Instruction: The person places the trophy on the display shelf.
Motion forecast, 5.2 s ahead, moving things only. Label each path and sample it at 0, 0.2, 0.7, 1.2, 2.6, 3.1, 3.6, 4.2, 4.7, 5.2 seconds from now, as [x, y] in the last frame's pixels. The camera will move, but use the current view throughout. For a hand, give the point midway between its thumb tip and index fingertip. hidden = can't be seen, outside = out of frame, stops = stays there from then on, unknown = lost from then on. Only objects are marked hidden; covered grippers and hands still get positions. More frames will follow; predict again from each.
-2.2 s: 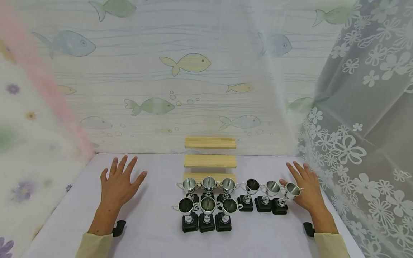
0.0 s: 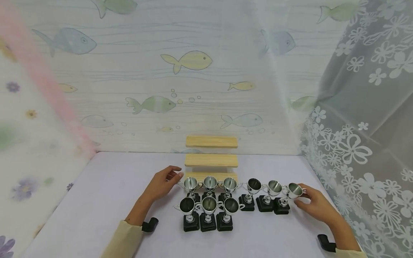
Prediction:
small silver trophy with black base: [287, 199] [287, 199] [287, 198] [287, 198] [302, 176] [299, 161] [288, 147] [272, 136] [261, 131] [251, 126]
right hand: [289, 195] [285, 197] [282, 198] [282, 198] [298, 178] [295, 165] [285, 151] [269, 140] [258, 134] [248, 130]

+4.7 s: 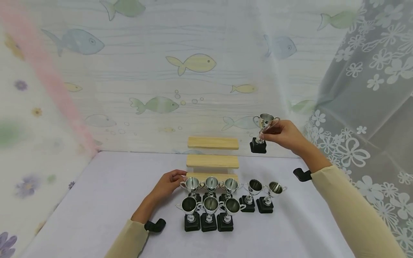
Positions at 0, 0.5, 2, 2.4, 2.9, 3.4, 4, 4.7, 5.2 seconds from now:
small silver trophy with black base: [262, 133] [252, 128] [219, 122] [211, 122] [203, 125] [197, 128] stops
right hand: [259, 135] [249, 131] [217, 125] [209, 125] [201, 127] [195, 129] [195, 130] [199, 129] [210, 125]

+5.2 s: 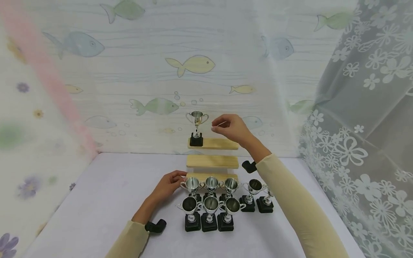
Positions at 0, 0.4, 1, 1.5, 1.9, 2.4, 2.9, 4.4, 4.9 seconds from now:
small silver trophy with black base: [268, 199] [268, 199] [268, 199] [268, 199] [268, 199] [268, 199] [268, 199] [273, 190] [276, 176]
right hand: [210, 127] [222, 129] [244, 141] [265, 155] [272, 168] [272, 183] [268, 194] [269, 190] [272, 177]

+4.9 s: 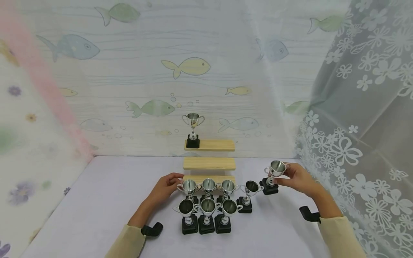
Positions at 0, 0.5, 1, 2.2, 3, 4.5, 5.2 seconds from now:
small silver trophy with black base: [273, 177] [263, 158] [251, 145] [225, 131] [215, 129] [209, 131] [210, 131]
right hand: [270, 178] [261, 161] [249, 147] [224, 134] [213, 131] [208, 134] [209, 133]

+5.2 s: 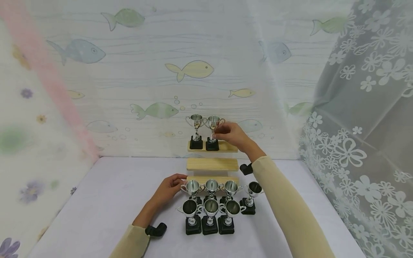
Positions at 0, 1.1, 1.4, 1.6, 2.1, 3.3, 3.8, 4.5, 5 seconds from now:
small silver trophy with black base: [251, 198] [251, 198] [251, 198] [251, 198] [251, 198] [251, 198] [251, 198] [254, 192] [255, 181]
right hand: [212, 135] [238, 145] [244, 152] [248, 157] [256, 169] [248, 195] [248, 196] [251, 191] [252, 183]

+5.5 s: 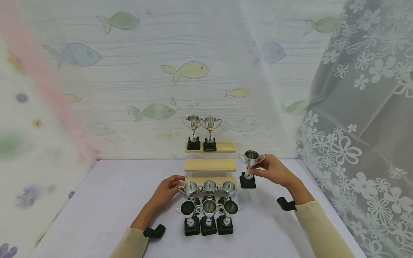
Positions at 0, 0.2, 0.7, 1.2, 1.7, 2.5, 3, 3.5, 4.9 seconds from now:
small silver trophy with black base: [250, 169] [249, 164] [244, 150] [242, 143] [237, 137] [230, 135] [227, 134] stops
right hand: [249, 171] [248, 166] [244, 152] [240, 145] [236, 139] [228, 136] [225, 135] [226, 135] [239, 170]

